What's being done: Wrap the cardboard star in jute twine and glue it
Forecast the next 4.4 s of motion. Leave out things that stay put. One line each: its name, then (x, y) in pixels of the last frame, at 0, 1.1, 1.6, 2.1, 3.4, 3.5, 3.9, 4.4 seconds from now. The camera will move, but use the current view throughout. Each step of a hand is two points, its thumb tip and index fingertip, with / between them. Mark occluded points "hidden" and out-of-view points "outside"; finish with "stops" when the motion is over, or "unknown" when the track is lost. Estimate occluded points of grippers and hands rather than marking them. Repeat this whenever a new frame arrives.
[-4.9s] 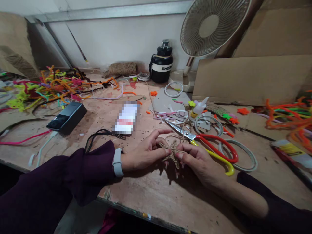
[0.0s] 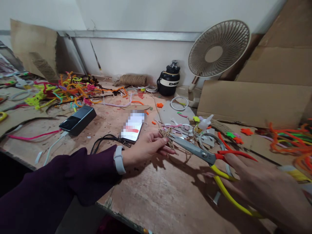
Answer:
jute-wrapped cardboard star: (167, 135) (165, 136) (167, 137) (165, 139) (170, 139) (169, 139) (165, 141) (166, 142)
red and yellow handled scissors: (213, 159) (209, 161) (207, 163) (207, 164) (218, 165) (218, 165) (208, 163) (207, 165)
left hand: (175, 139)/(169, 142) (173, 141)/(167, 145) (171, 141)/(166, 145) (175, 144)/(169, 146) (173, 142)/(169, 144) (172, 142)/(168, 145) (177, 145)/(171, 145) (179, 148)/(174, 146)
right hand: (216, 172)/(219, 161) (211, 167)/(218, 168) (208, 172)/(219, 174) (207, 174)/(219, 173) unknown

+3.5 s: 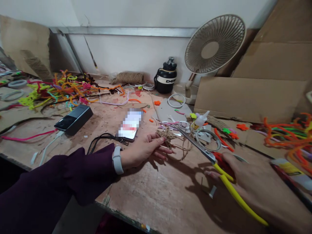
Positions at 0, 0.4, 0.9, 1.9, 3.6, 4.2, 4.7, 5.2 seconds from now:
jute-wrapped cardboard star: (166, 136) (162, 138) (163, 139) (164, 139) (170, 144) (167, 139) (168, 141) (168, 141)
red and yellow handled scissors: (214, 160) (205, 158) (204, 160) (203, 160) (223, 175) stops
glue bottle with yellow label: (200, 121) (200, 121) (200, 121) (200, 121) (200, 121) (203, 122) (199, 136) (198, 136)
left hand: (169, 139)/(165, 142) (174, 142)/(168, 142) (175, 144)/(171, 143) (177, 144)/(172, 144) (175, 144)/(168, 148) (173, 143)/(168, 141) (173, 146)/(172, 144) (174, 147)/(172, 145)
right hand: (206, 169)/(220, 167) (204, 169)/(214, 160) (201, 172)/(213, 168) (202, 171)/(212, 165) (223, 137)/(219, 133) (198, 127)/(197, 120) (194, 136)/(196, 134) (191, 137)/(193, 133)

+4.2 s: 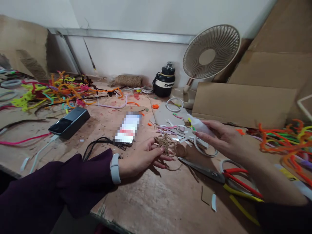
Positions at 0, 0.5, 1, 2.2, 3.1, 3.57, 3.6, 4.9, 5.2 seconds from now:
jute-wrapped cardboard star: (165, 144) (166, 146) (166, 146) (166, 146) (166, 148) (167, 152) (167, 152) (168, 154) (168, 154)
glue bottle with yellow label: (201, 127) (197, 141) (196, 142) (192, 146) (193, 147) (193, 153) (192, 153) (195, 147) (195, 153)
left hand: (171, 149)/(166, 146) (171, 151)/(170, 149) (172, 152)/(170, 150) (173, 153)/(172, 150) (176, 155)/(174, 151) (178, 161)/(176, 159) (178, 161)/(176, 159) (177, 160)/(173, 161) (177, 161)/(174, 163)
right hand: (196, 133)/(194, 125) (192, 142)/(194, 140) (190, 143)/(191, 139) (184, 144)/(187, 140) (186, 146)/(186, 141) (185, 152)/(184, 147) (185, 152)/(184, 147) (187, 143)/(186, 140) (186, 149)/(183, 144)

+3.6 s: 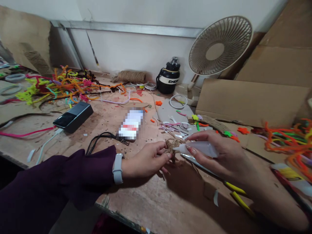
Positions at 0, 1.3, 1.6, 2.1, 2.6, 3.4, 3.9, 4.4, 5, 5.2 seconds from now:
glue bottle with yellow label: (198, 149) (200, 143) (200, 149) (199, 152) (203, 142) (202, 143) (201, 145) (202, 145) stops
left hand: (182, 157)/(179, 155) (182, 156)/(177, 158) (182, 156)/(177, 159) (184, 159)/(180, 162) (183, 157)/(177, 161) stops
right hand: (190, 148)/(189, 143) (192, 140)/(191, 136) (191, 146)/(188, 140) (191, 149)/(185, 144) (197, 133)/(197, 135) (195, 138)/(189, 129) (194, 139)/(187, 127) (195, 140)/(189, 130) (187, 145)/(193, 141) (182, 146)/(187, 144)

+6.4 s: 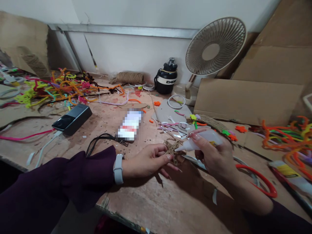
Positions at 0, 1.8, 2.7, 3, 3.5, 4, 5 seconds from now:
glue bottle with yellow label: (201, 140) (199, 129) (196, 135) (195, 135) (199, 134) (202, 135) (196, 138)
right hand: (191, 134)/(189, 136) (193, 132)/(199, 138) (189, 133)/(192, 138) (187, 133)/(189, 138) (195, 130)/(192, 132) (194, 127)/(193, 137) (190, 132)/(190, 140)

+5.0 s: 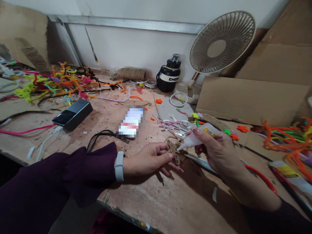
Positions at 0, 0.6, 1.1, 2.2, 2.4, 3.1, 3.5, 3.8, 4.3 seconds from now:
glue bottle with yellow label: (199, 136) (206, 134) (208, 143) (206, 142) (206, 142) (202, 143) (200, 143) (200, 143) (198, 137)
right hand: (193, 130)/(193, 138) (201, 130)/(197, 134) (191, 139)/(193, 141) (195, 136)/(194, 140) (194, 137)/(192, 142) (188, 138)/(191, 143) (183, 145)/(189, 143) (185, 139)/(196, 152) (191, 129)/(194, 142)

